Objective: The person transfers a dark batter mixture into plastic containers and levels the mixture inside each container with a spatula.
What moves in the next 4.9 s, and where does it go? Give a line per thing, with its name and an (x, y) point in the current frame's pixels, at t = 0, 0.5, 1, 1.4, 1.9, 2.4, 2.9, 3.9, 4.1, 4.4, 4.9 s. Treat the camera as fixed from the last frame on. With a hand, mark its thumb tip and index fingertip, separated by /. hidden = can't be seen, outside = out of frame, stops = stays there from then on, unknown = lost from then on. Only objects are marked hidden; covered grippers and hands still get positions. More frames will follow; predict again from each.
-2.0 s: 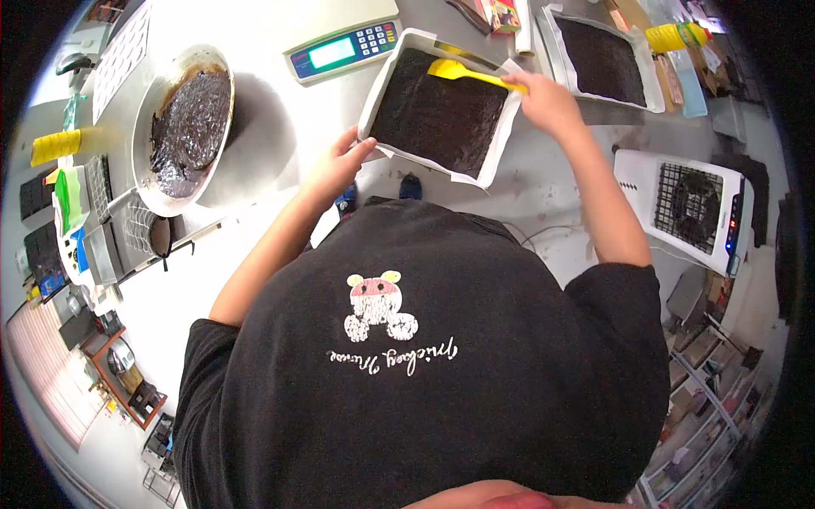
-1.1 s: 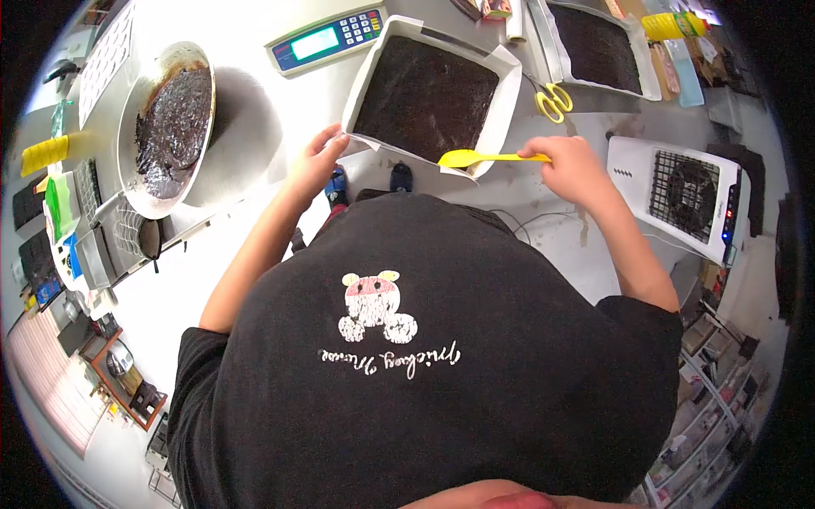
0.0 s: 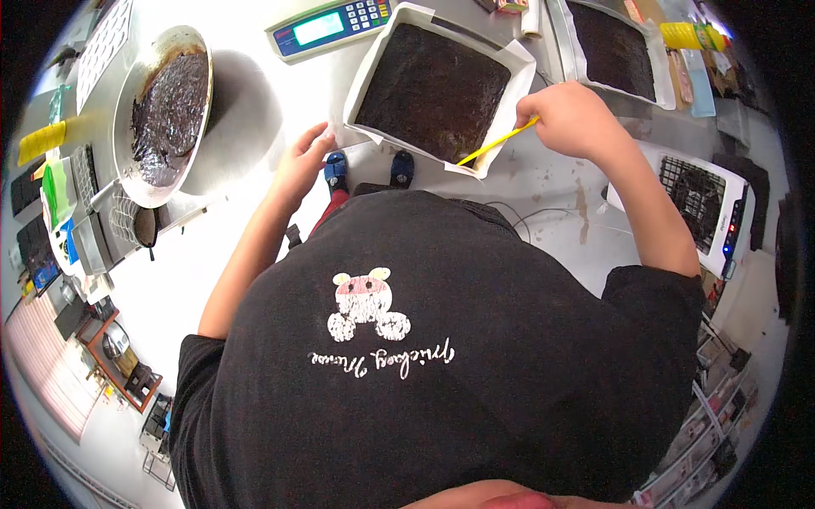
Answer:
yellow spatula: (497, 143) (479, 122) (465, 95) (500, 136) (495, 139) (499, 81) (493, 106) (500, 88) (489, 109) (452, 176) (476, 173)
left hand: (330, 136)/(328, 126) (331, 137)/(332, 126) (322, 141)/(322, 132) (323, 142)/(324, 134) (318, 146)/(319, 137) (313, 149)/(313, 140) (364, 155)/(370, 122) (401, 191)/(434, 159) (389, 195)/(428, 166) (377, 195)/(419, 171) (349, 151)/(374, 127)
right hand: (551, 122)/(530, 121) (513, 82)/(498, 84) (520, 74)/(499, 72) (557, 130)/(536, 122) (556, 140)/(537, 134) (556, 76)/(538, 70) (547, 82)/(533, 80) (539, 142)/(534, 119) (503, 166)/(507, 149) (490, 221)/(485, 199) (529, 225)/(517, 196)

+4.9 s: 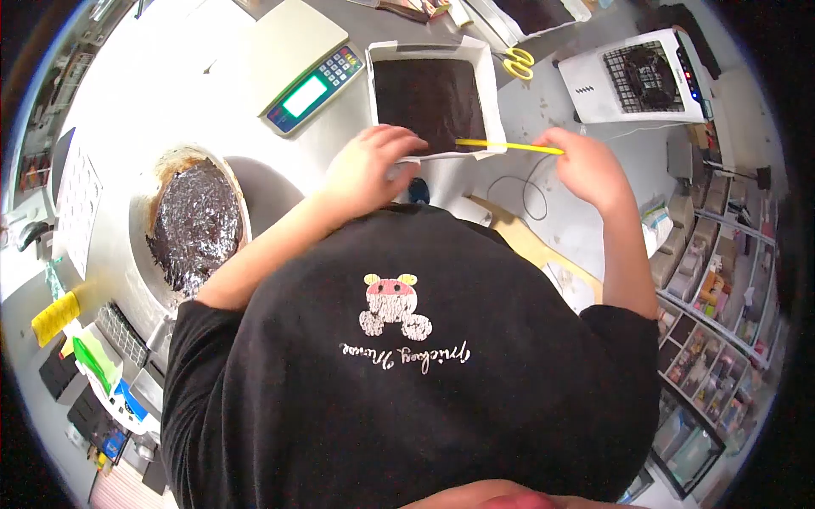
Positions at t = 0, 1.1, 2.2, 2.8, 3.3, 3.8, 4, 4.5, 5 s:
yellow spatula: (509, 145) outside outside outside (266, 109) (222, 145) (196, 143) (160, 180) (122, 261)
large metal pan of dark batter: (191, 223) (191, 223) (191, 223) (191, 223) (191, 223) (188, 238) (178, 238) (124, 264) (110, 289)
left hand: (410, 175)/(421, 147) (405, 103)/(409, 116) (387, 156)/(386, 160) (278, 299)/(275, 292) (178, 375)/(182, 369) (199, 319)/(206, 311) (193, 318)/(197, 307) (151, 315)/(150, 309) (136, 325)/(135, 318)
right hand: (564, 160)/(544, 146) (571, 9)/(574, 5) (582, 20)/outside (410, 16)/(398, 1) (292, 165)/(282, 156) (241, 202)/(237, 196) (215, 192)/(211, 184) (193, 203)/(184, 199) (137, 259)/(130, 259)

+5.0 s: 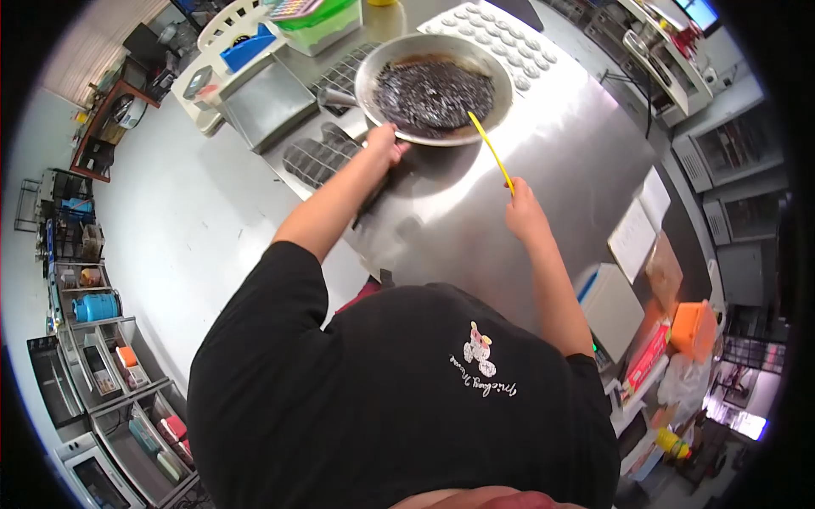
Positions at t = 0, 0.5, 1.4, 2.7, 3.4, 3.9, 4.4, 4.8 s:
yellow spatula: (492, 150) (410, 110) (407, 119) stops
large metal pan of dark batter: (433, 90) (414, 81) stops
empty metal baking tray: (267, 103) (267, 103) (197, 80) (534, 270) (520, 206) stops
roll of white baking paper: (642, 385) (642, 385) (642, 385) (676, 365) (609, 316) (532, 242) (521, 235) (520, 222)
left hand: (394, 124)/(398, 122) (364, 111)/(368, 110) (212, 145)/(205, 149) (541, 306)/(531, 274) (617, 331)/(618, 320) (537, 255)/(541, 255) (533, 241)/(525, 251) (541, 230)/(532, 244)
right hand: (514, 201)/(511, 185) (423, 122)/(421, 105) (597, 339)/(614, 319) (678, 371)/(681, 370) (617, 327)/(620, 323) (591, 339)/(616, 332) (572, 340)/(596, 334) (596, 330)/(617, 321)

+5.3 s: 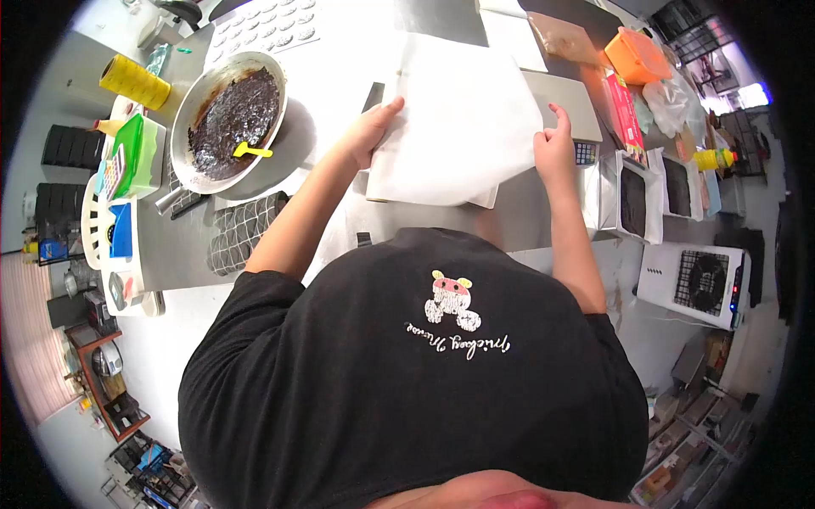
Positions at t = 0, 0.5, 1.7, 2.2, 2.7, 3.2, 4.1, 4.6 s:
empty metal baking tray: (481, 197) (481, 197) (417, 147) (429, 149) stops
roll of white baking paper: (385, 127) (302, 138) (188, 246) (325, 149) (467, 127) (481, 111) (62, 290) hidden
red baking paper box: (623, 115) (623, 115) (623, 115) (623, 115) (625, 112) (610, 62) (341, 103) (142, 279)
left hand: (407, 109)/(409, 118) (326, 122)/(329, 122) (202, 245)/(205, 244) (307, 150)/(304, 143) (413, 128)/(407, 132) (375, 90)/(367, 92) (193, 212)/(114, 186) (186, 270)/(182, 264)
right hand: (540, 136)/(551, 109) (489, 126)/(499, 91) (409, 150)/(395, 116) (552, 154)/(556, 129) (635, 131)/(641, 136) (636, 106)/(641, 96) (388, 143)/(369, 113) (272, 235)/(240, 191)

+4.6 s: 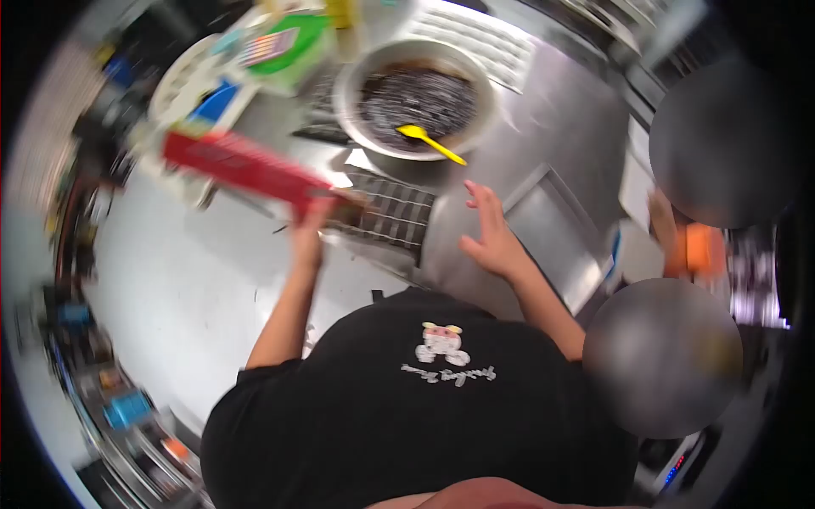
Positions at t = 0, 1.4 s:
left hand: (326, 203)/(319, 193) (637, 451)/(655, 450)
right hand: (466, 243)/(469, 188) (496, 493)/(496, 490)

